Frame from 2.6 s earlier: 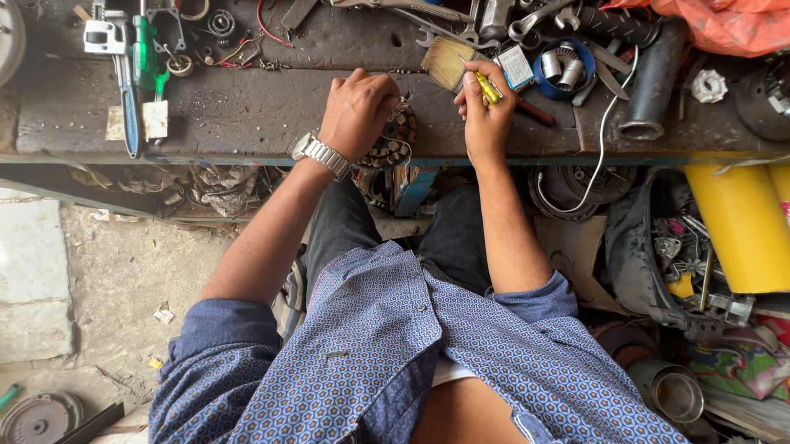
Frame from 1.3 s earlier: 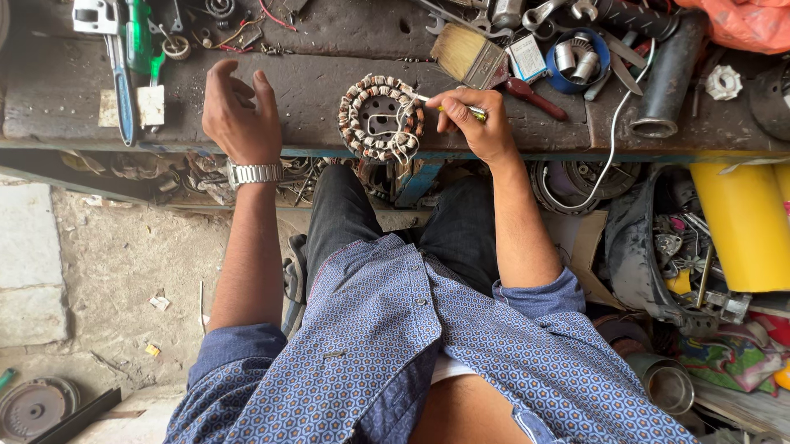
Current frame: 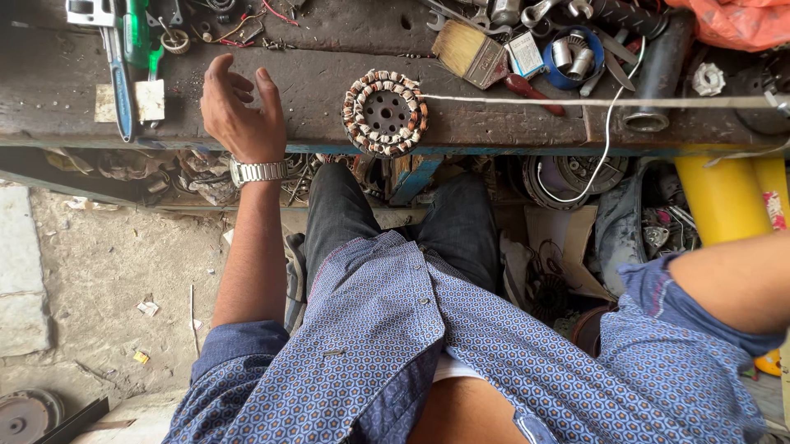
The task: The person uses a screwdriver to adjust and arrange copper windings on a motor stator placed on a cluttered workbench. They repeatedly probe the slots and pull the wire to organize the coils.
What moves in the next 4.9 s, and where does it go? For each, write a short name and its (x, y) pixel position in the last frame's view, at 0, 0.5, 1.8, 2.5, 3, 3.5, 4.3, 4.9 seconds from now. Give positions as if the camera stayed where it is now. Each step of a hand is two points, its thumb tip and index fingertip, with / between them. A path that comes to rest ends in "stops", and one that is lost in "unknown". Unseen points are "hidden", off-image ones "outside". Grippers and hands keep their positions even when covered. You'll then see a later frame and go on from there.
yellow-handled screwdriver: hidden hidden (457, 98) (441, 98) (470, 113) (457, 102) (455, 89) (445, 92)
white binding string: (592, 101) (576, 227) (379, 173) stops
left hand: (257, 69)/(231, 56) (434, 175)/(416, 97) (283, 85)/(227, 46) (279, 67)/(257, 60) (278, 69)/(263, 65) (278, 69)/(267, 75) (280, 69)/(272, 81) (280, 68)/(274, 81)
right hand: outside (622, 161)/(620, 120) (442, 100)/(437, 91) (425, 85)/(426, 89) (460, 98)/(457, 93) (446, 87)/(443, 92) (441, 73)/(437, 85) (430, 77)/(431, 86)

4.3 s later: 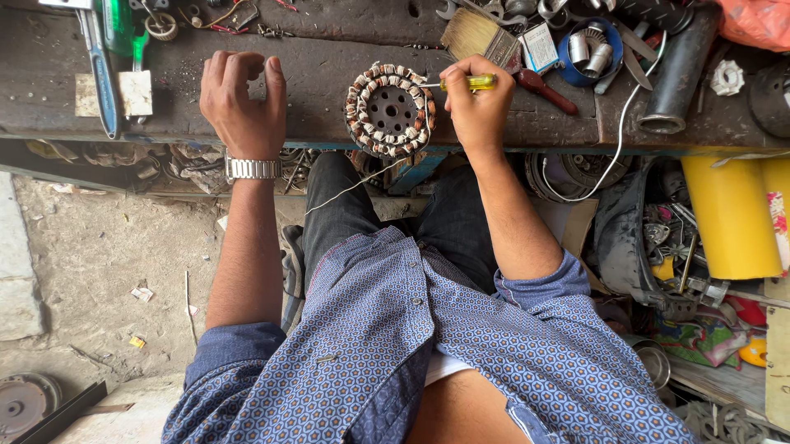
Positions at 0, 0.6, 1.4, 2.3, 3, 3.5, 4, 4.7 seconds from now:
yellow-handled screwdriver: (464, 84) (453, 87) (427, 116) (505, 70) (500, 66) stops
left hand: (270, 57)/(262, 70) (270, 56)/(264, 70) (272, 57)/(264, 70) (306, 67)/(296, 50) (417, 79)/(419, 78) (418, 74)/(410, 75) (416, 77)/(418, 80) (418, 91)/(425, 68)
right hand: (450, 66)/(444, 79) (438, 69)/(438, 80) (417, 90)/(418, 99) (492, 61)/(497, 48) (486, 57)/(490, 45) stops

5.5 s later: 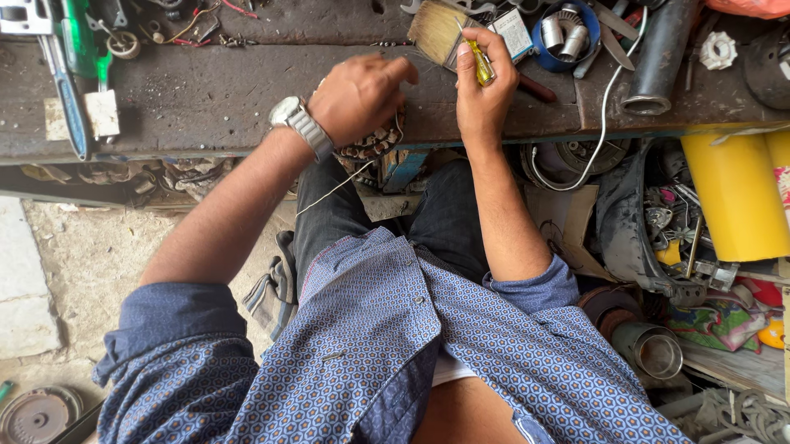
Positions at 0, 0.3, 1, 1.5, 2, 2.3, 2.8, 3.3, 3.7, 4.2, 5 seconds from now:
yellow-handled screwdriver: (475, 57) (477, 57) (463, 68) (462, 71) (444, 87) (440, 118) (436, 124) (432, 129) (435, 129) (427, 140) (433, 135)
round motor stator with copper windings: (359, 112) (359, 112) (359, 112) (362, 110) (350, 115) stops
white binding string: (360, 169) (354, 169) (305, 143) (295, 132) stops
left hand: (406, 99)/(410, 81) (380, 81)/(375, 33) (102, 199)/(13, 186) (415, 134)/(356, 61) (375, 164)/(369, 96) (260, 88)/(257, 65) (285, 84)/(263, 93) (282, 78)/(263, 97) (284, 78)/(264, 98) (286, 80)/(266, 98) (318, 109)/(278, 93)
right hand: (463, 47)/(463, 36) (466, 45)/(465, 34) (452, 65)/(457, 46) (451, 65)/(457, 48) (433, 92)/(436, 72) (440, 112)/(437, 111) (435, 112)/(433, 120) (428, 120)/(428, 125) (432, 119)/(433, 125) (423, 132)/(425, 129) (432, 128)/(431, 126)

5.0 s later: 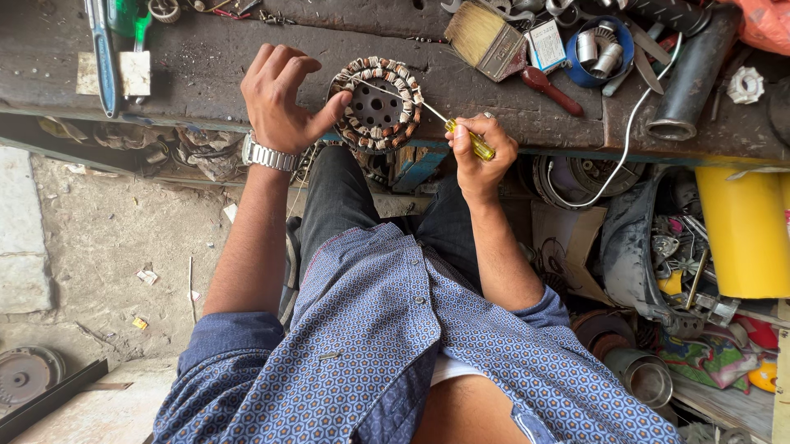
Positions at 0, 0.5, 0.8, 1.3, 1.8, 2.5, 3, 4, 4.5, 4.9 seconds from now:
yellow-handled screwdriver: (460, 132) (459, 132) (460, 132) (460, 133) (454, 142) (455, 130) (463, 130) (441, 147) (437, 143) (513, 66)
left hand: (352, 92)/(313, 73) (368, 121)/(330, 65) (374, 131)/(339, 60) (371, 124)/(337, 72) (373, 132)/(338, 71) (376, 140)/(347, 71) (377, 140)/(346, 73) (378, 142)/(346, 75) (379, 145)/(348, 75) (376, 137)/(343, 75)
right hand: (460, 124)/(459, 123) (458, 124)/(457, 123) (458, 123)/(457, 123) (458, 126)/(458, 124) (444, 130)/(449, 130) (444, 126)/(439, 116) (451, 124)/(446, 114) (431, 139)/(432, 123) (427, 139)/(425, 118) (493, 73)/(495, 43)

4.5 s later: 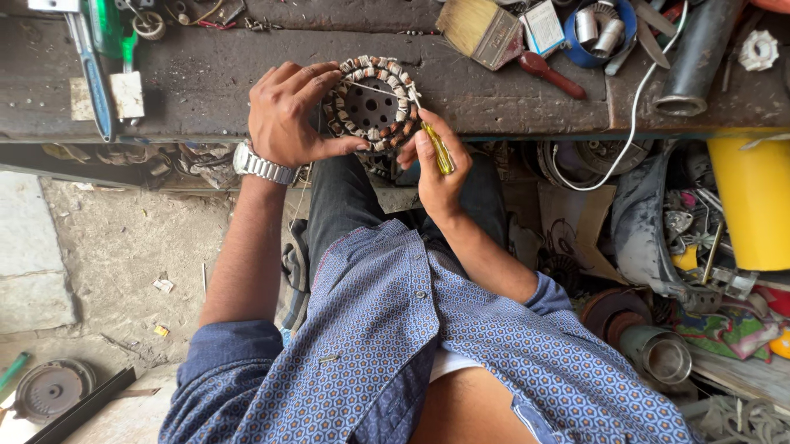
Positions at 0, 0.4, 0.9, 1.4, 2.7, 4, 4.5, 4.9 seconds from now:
yellow-handled screwdriver: (433, 141) (507, 55) (485, 52) stops
left hand: (373, 147)/(336, 77) (370, 140)/(331, 77) (403, 97)/(399, 89) (426, 89)/(408, 92) (407, 91)/(407, 84) (412, 93)/(414, 93) (408, 80)/(407, 79) (413, 88)/(414, 88)
right hand: (422, 137)/(419, 115) (486, 64)/(487, 32) (458, 52)/(468, 27) (461, 50)/(470, 24) (461, 51)/(468, 27) stops

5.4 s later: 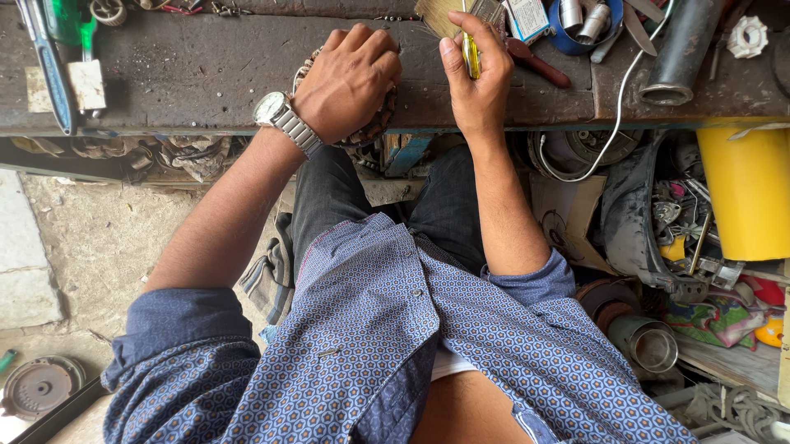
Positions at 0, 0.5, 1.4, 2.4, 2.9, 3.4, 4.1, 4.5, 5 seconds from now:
yellow-handled screwdriver: (469, 44) (469, 44) (468, 42) (470, 41) (472, 42) (472, 42) (472, 42) (471, 42) (422, 63)
right hand: (442, 42)/(449, 18) (443, 41)/(450, 18) (444, 41)/(450, 14) (446, 40)/(452, 15) (447, 41)/(453, 16) (447, 40)/(454, 16) (447, 40)/(452, 16) (447, 40)/(453, 16) (397, 81)/(403, 58)

